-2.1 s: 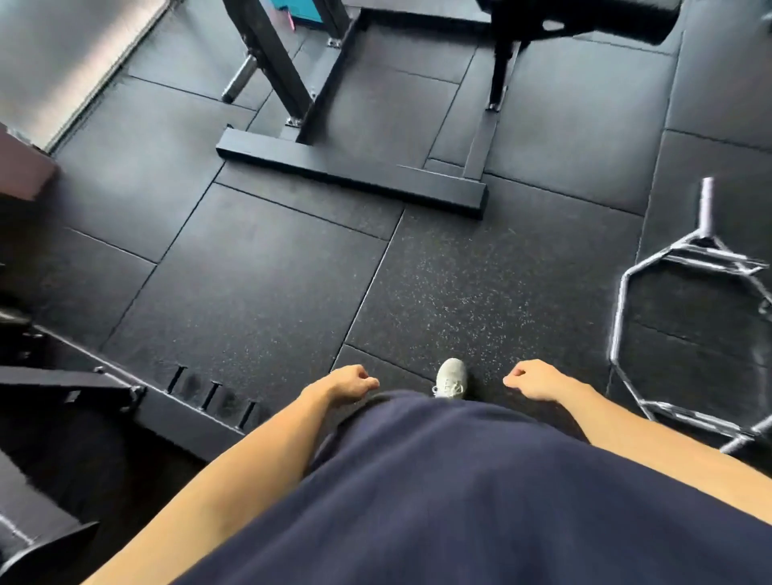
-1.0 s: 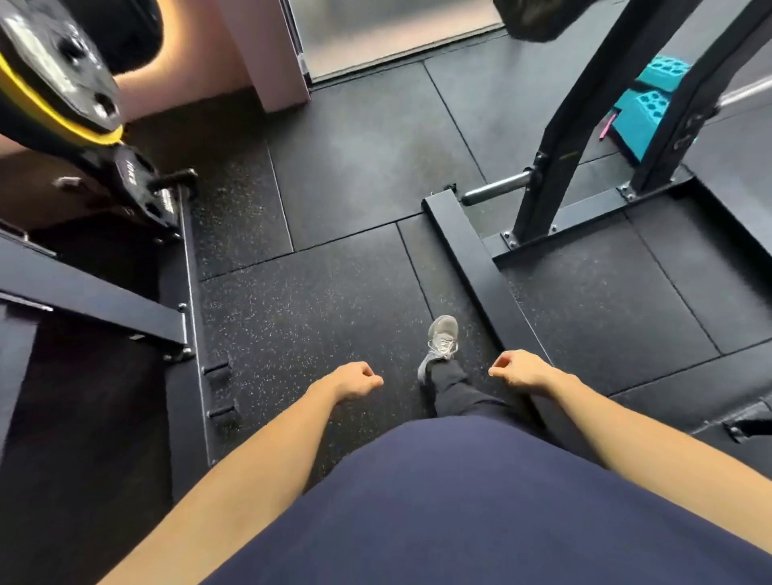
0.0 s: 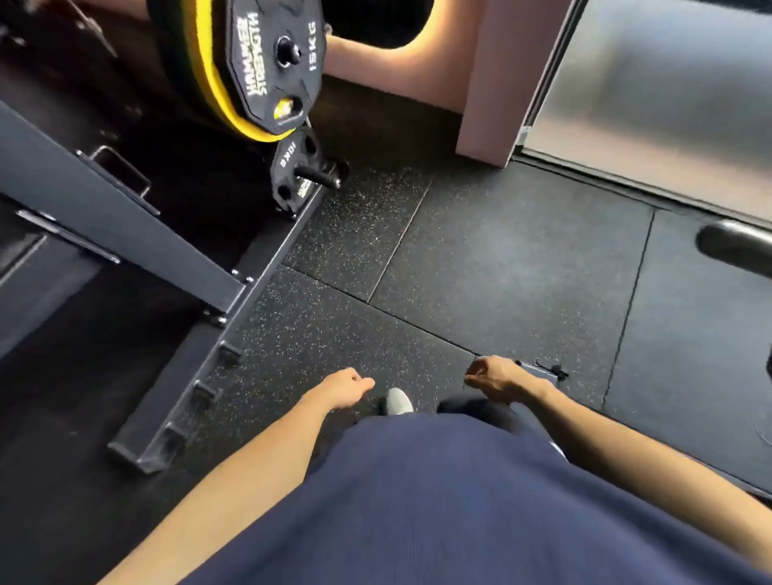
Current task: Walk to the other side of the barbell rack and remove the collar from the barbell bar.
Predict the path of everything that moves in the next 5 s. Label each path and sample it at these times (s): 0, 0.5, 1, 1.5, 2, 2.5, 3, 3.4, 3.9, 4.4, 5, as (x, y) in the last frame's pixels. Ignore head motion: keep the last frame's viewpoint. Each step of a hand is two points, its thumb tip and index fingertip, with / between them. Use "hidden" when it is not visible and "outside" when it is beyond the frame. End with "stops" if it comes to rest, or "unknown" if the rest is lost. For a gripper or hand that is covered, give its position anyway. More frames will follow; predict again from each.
left hand: (371, 379)/(360, 388) (294, 313)/(292, 329) outside unknown
right hand: (464, 376)/(471, 379) (382, 277)/(380, 275) (72, 108)/(73, 97) outside unknown

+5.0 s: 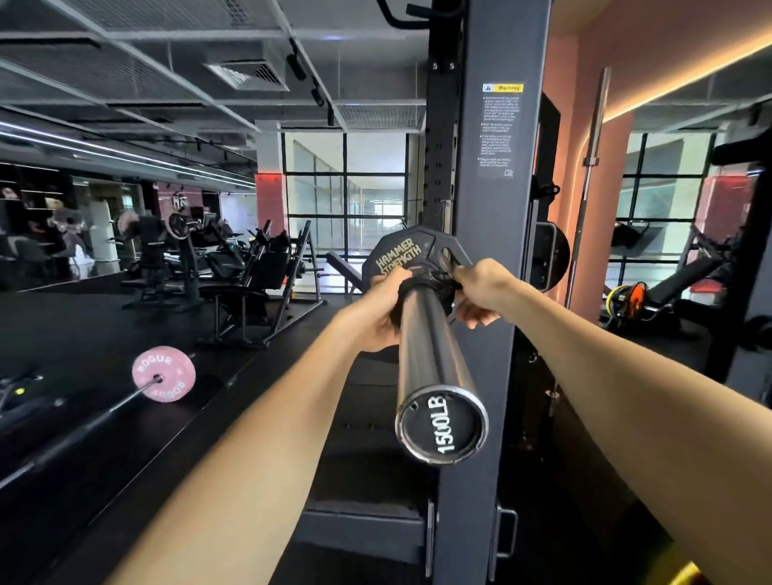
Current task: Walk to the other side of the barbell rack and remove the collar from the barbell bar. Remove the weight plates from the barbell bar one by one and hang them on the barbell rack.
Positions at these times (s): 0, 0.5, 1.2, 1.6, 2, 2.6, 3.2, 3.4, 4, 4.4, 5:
black barbell collar: (423, 296) (437, 374) (355, 526) (146, 485) (63, 450) (180, 433) (236, 470) (241, 484) (249, 495) stops
left hand: (417, 278)/(421, 291) (435, 339)/(431, 343) outside/(338, 499) outside/(80, 463) outside/(0, 417) (127, 489)/(158, 411) (214, 491)/(226, 450) (222, 503)/(232, 465) (230, 509)/(235, 465) (220, 487)/(219, 459) (196, 524)/(203, 462)
right hand: (456, 269)/(458, 302) (513, 333)/(509, 401) (465, 481)/outside (200, 534)/(226, 527) (114, 466)/(106, 468) (193, 454)/(186, 422) (255, 470)/(246, 455) (260, 482)/(250, 470) (267, 488)/(261, 468) (246, 470)/(255, 448) (227, 502)/(253, 450)

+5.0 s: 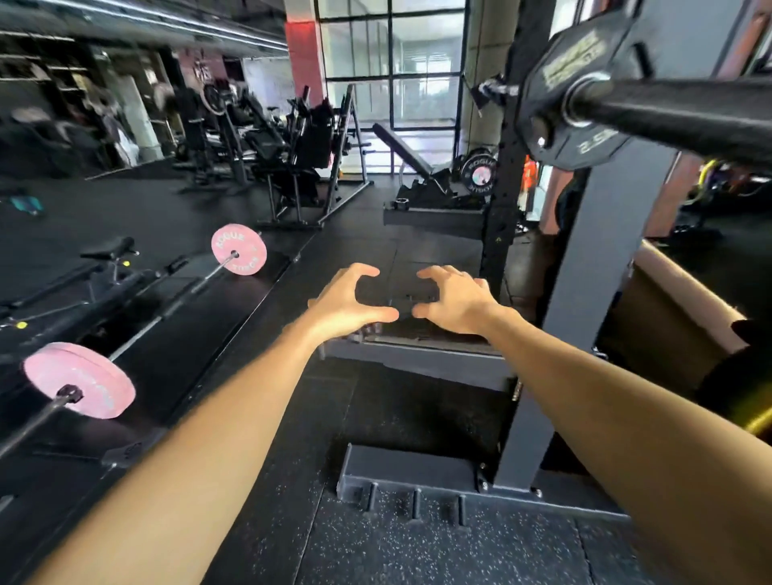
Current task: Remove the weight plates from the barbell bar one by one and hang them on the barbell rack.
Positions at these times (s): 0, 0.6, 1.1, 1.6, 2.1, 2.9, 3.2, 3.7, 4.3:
black 2.5 kg Hammer Strength plate: (581, 96) (581, 96) (595, 92) (576, 102) (619, 105) (755, 139) outside outside hidden
left hand: (408, 311)/(390, 271) (645, 200)/(597, 158) (562, 121)/(528, 88) (556, 125)/(536, 112) (567, 125)/(550, 108) (671, 166)/(644, 126) outside outside unknown
right hand: (418, 302)/(425, 266) (693, 222)/(692, 172) (701, 67)/(702, 60) (657, 50)/(671, 42) (751, 42)/(749, 43) outside outside unknown

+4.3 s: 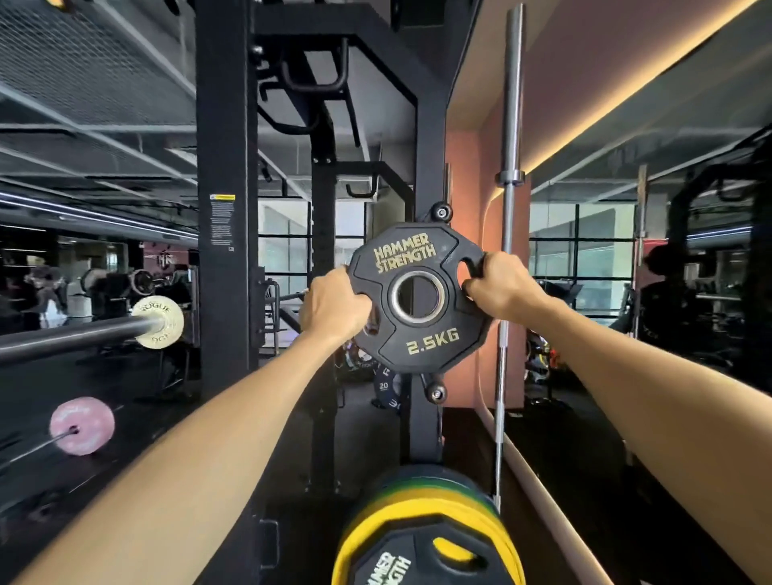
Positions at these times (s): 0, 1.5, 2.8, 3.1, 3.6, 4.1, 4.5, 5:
black 2.5 kg Hammer Strength plate: (419, 297) (437, 222) (434, 229) stops
left hand: (353, 295)/(354, 290) (399, 221)/(397, 216) (403, 284)/(390, 267) (339, 302)/(323, 282) (123, 304)/(106, 281) outside (43, 300)/(49, 298) (138, 310)/(141, 305)
right hand: (476, 283)/(479, 291) (468, 214)/(469, 218) (428, 274)/(442, 258) (379, 298)/(389, 283) (186, 300)/(208, 283) (60, 313)/(102, 299) (139, 307)/(167, 303) (164, 315)/(180, 314)

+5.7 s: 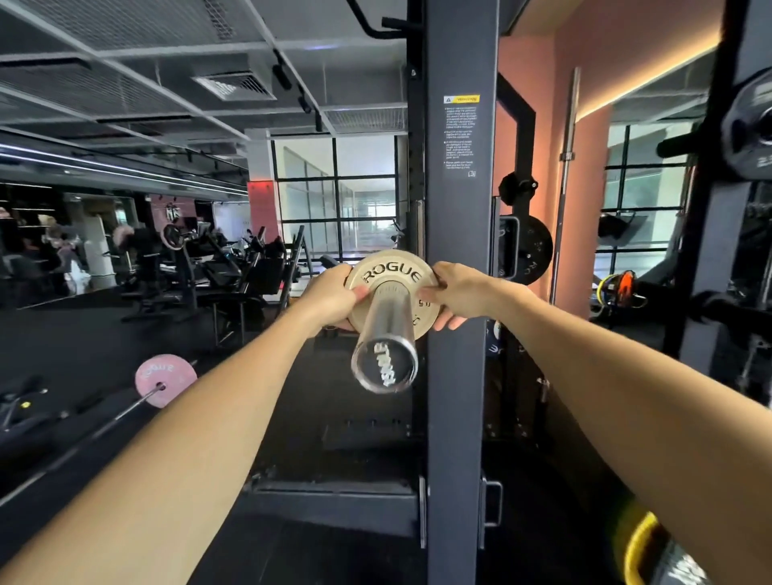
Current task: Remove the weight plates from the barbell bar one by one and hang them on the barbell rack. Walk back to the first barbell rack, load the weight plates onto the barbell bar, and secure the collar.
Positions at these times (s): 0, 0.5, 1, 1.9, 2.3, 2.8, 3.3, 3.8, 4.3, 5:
small cream Rogue plate: (392, 296) (379, 376) (524, 368) outside outside outside outside outside outside hidden
left hand: (368, 285)/(365, 281) (330, 349)/(335, 337) (466, 324)/(460, 315) outside outside outside outside/(763, 105) (761, 148)/(764, 129) outside outside
right hand: (418, 292)/(425, 295) (426, 365)/(453, 372) (598, 357)/(606, 359) outside outside outside outside outside outside outside

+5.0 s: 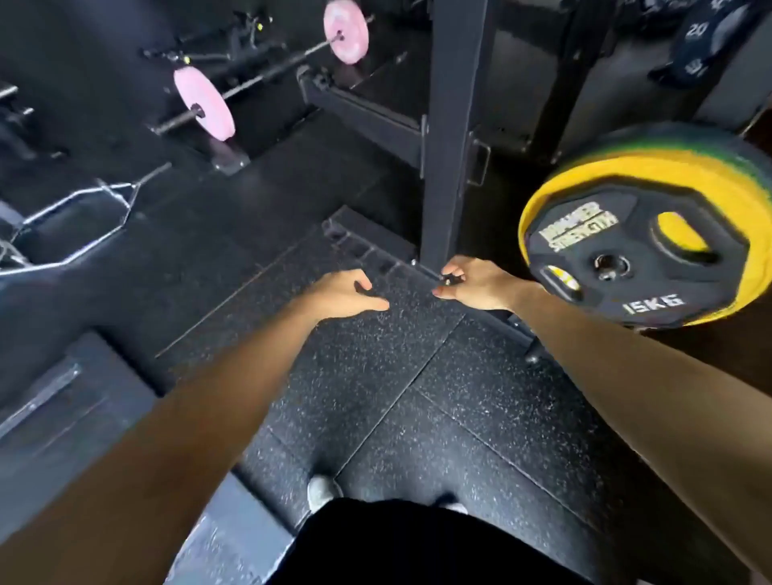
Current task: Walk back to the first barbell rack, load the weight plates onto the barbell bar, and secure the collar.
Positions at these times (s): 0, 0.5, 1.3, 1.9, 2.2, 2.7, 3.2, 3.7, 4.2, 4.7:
left hand: (388, 312)/(368, 299) (272, 472)/(263, 474) (226, 393)/(215, 408) (161, 314)/(160, 330) (129, 257)/(128, 270) (138, 168)/(136, 179) (166, 114)/(165, 124) (209, 72)/(206, 80) (259, 37)/(259, 45) (308, 11)/(306, 18)
right hand: (426, 300)/(438, 283) (344, 442)/(360, 425) (274, 353)/(283, 350) (224, 284)/(234, 285) (181, 231)/(191, 235) (189, 157)/(198, 166) (208, 119)/(214, 124) (240, 80)/(250, 87) (284, 45)/(291, 51) (330, 16)/(333, 22)

